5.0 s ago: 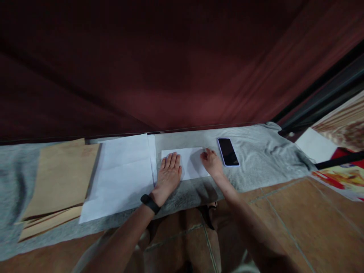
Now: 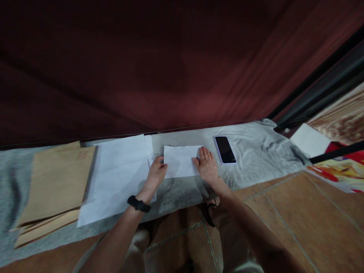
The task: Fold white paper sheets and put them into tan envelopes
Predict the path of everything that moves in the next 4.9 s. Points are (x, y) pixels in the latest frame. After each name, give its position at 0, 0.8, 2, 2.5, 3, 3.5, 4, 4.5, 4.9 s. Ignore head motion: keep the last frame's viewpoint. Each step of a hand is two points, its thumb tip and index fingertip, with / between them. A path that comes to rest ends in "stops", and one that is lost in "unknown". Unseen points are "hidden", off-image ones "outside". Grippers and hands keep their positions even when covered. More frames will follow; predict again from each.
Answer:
folded white paper sheet: (185, 162) (186, 161) (192, 145) (187, 160) (182, 163) stops
right hand: (194, 159)/(200, 149) (169, 176)/(168, 162) (213, 143)/(201, 137) (197, 147)/(195, 147) (184, 163)/(182, 152) (187, 165)/(188, 154) (190, 164)/(188, 154) (189, 163)/(189, 153) (193, 162)/(193, 152)

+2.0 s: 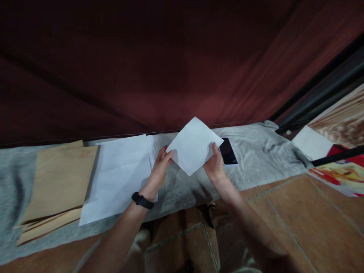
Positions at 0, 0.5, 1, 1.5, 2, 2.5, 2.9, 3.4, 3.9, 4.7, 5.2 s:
folded white paper sheet: (194, 146) (189, 160) (183, 163) (184, 163) (184, 163) (184, 163) (185, 163) (185, 164) (184, 163) (183, 164) (183, 168)
left hand: (172, 152)/(169, 146) (177, 169)/(175, 173) (177, 178)/(175, 175) (176, 181)/(175, 181) (190, 164)/(190, 153) (182, 155)/(176, 146) (182, 166)/(178, 153) (185, 187)/(183, 170) (175, 186)/(183, 174) (177, 186)/(183, 184) (177, 189)/(181, 187)
right hand: (215, 144)/(203, 138) (199, 148)/(196, 148) (186, 164)/(184, 152) (188, 166)/(189, 154) (192, 165)/(190, 154) (191, 164)/(190, 153) (194, 163)/(195, 152) (194, 173)/(191, 162) (205, 186)/(194, 171) (204, 177)/(194, 174) (203, 174)/(200, 178)

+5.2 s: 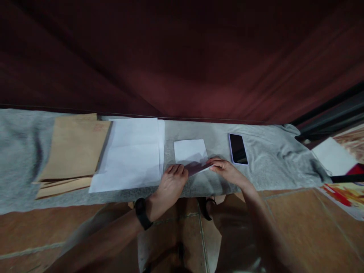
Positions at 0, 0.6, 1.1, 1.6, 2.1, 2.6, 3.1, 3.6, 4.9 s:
folded white paper sheet: (191, 158) (190, 156) (190, 154) (189, 152) (190, 152) (190, 152) (190, 152) (190, 151) (189, 149)
left hand: (182, 177)/(186, 176) (184, 174)/(186, 169) (179, 160)/(178, 153) (180, 158)/(181, 155) (180, 157)/(180, 153) (177, 160)/(181, 153) (178, 160)/(184, 154) (180, 161)/(188, 154) (185, 159)/(188, 151)
right hand: (210, 168)/(206, 171) (207, 162)/(210, 167) (206, 158)/(207, 163) (205, 154)/(206, 157) (206, 152)/(207, 155) (205, 151)/(206, 154) (205, 151)/(207, 154) (205, 150)/(206, 152) (191, 149)/(188, 143)

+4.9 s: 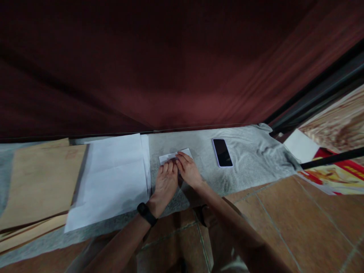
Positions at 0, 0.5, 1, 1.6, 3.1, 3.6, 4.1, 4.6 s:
folded white paper sheet: (176, 161) (176, 161) (175, 163) (177, 163) (176, 163) (182, 154) (171, 155) (180, 161)
left hand: (173, 172)/(175, 163) (175, 172)/(174, 158) (174, 175)/(170, 160) (185, 168)/(182, 156) (169, 172)/(164, 159) (186, 171)/(179, 155) (167, 157)/(171, 152) (166, 163)/(163, 155)
right hand: (178, 161)/(174, 155) (175, 165)/(173, 156) (183, 162)/(183, 151) (186, 160)/(187, 150) (191, 160)/(191, 156) (194, 151)/(192, 154) (190, 153)/(189, 151) (191, 157)/(191, 158)

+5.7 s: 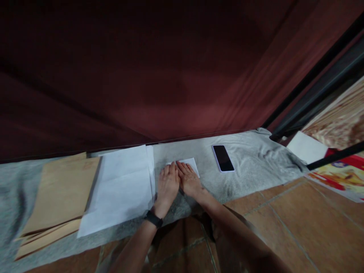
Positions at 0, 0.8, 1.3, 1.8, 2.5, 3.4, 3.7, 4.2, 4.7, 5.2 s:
left hand: (176, 173)/(174, 165) (183, 175)/(175, 165) (177, 177)/(171, 166) (175, 178)/(171, 167) (175, 178)/(170, 167) (173, 178)/(170, 166) (171, 173)/(165, 161) (171, 168)/(167, 163) (173, 175)/(172, 168) (171, 175)/(173, 171)
right hand: (177, 177)/(174, 166) (185, 172)/(183, 162) (192, 169)/(192, 160) (178, 176)/(176, 166) (188, 171)/(188, 161) (192, 166)/(190, 162) (191, 161)/(189, 161) (192, 163)/(191, 162) (196, 159)/(194, 155) (181, 173)/(181, 162)

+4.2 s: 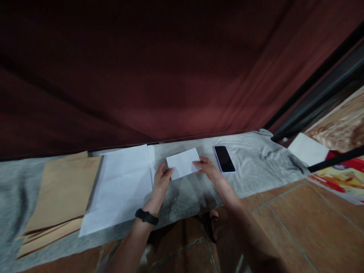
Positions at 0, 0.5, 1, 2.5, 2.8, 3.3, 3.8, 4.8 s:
folded white paper sheet: (183, 164) (184, 166) (183, 167) (190, 157) (186, 163) (182, 172) stops
left hand: (172, 168)/(168, 163) (174, 175)/(173, 169) (172, 175)/(174, 171) (176, 166)/(174, 165) (177, 171)/(172, 162) (169, 171)/(166, 159) (178, 173)/(178, 164) (180, 180)/(180, 167)
right hand: (193, 163)/(193, 162) (197, 159)/(195, 155) (182, 173)/(182, 162) (195, 159)/(191, 157) (193, 163)/(193, 162) (196, 167)/(196, 167) (198, 169)/(196, 170) (181, 176)/(180, 166)

